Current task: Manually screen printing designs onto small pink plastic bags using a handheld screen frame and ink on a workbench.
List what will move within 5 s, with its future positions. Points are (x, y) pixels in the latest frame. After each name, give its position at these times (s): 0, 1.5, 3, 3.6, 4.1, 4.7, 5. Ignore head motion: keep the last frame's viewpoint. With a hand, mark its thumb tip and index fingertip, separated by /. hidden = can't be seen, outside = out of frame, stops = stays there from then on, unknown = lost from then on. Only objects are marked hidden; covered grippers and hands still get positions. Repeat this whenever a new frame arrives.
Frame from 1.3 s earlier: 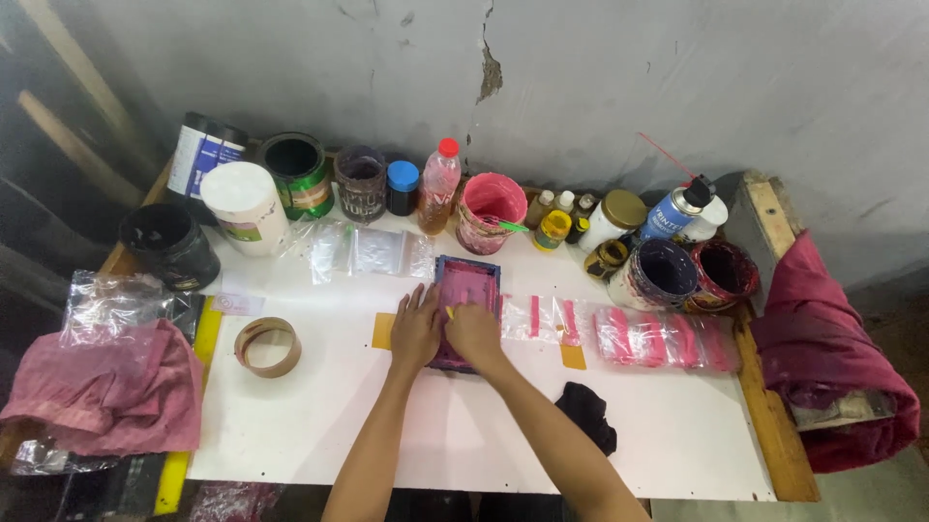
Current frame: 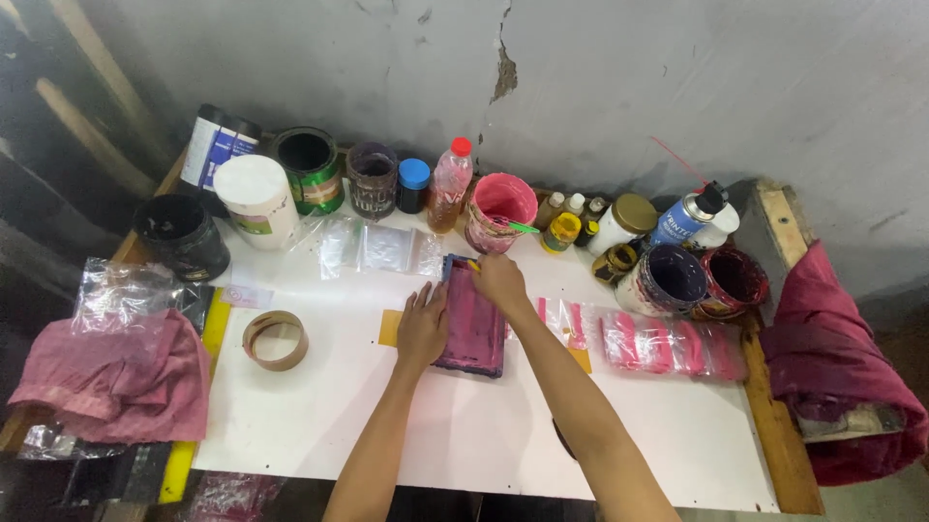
small yellow squeegee: (476, 267) (470, 326) (471, 270) (467, 330) (481, 297) (469, 329) (461, 353)
right hand: (472, 269)/(480, 272) (476, 335)/(475, 328) (473, 273)/(479, 276) (470, 335)/(464, 331) (478, 303)/(481, 307) (475, 337)/(472, 334) (468, 365)/(467, 362)

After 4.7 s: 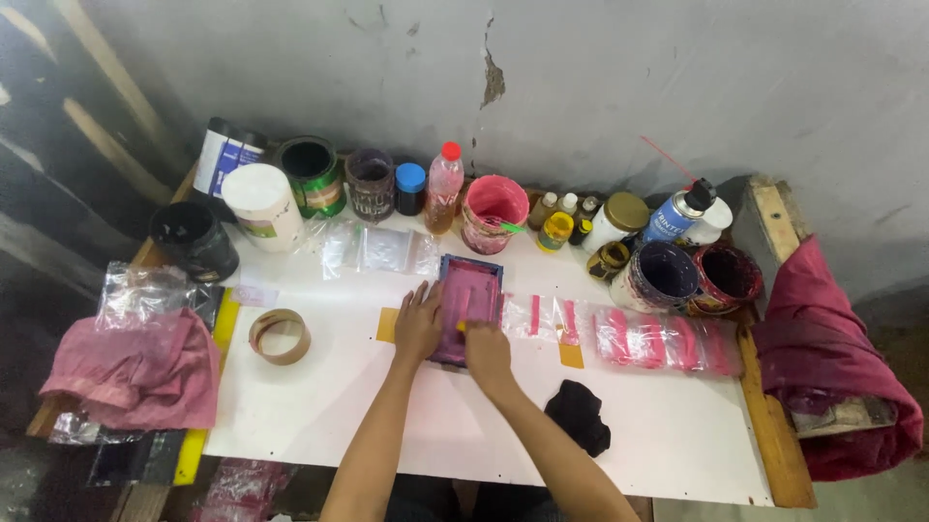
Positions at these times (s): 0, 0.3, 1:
small yellow squeegee: (464, 326) (457, 349) (459, 290)
right hand: (470, 333)/(468, 331) (463, 361)/(463, 358) (459, 294)/(459, 294)

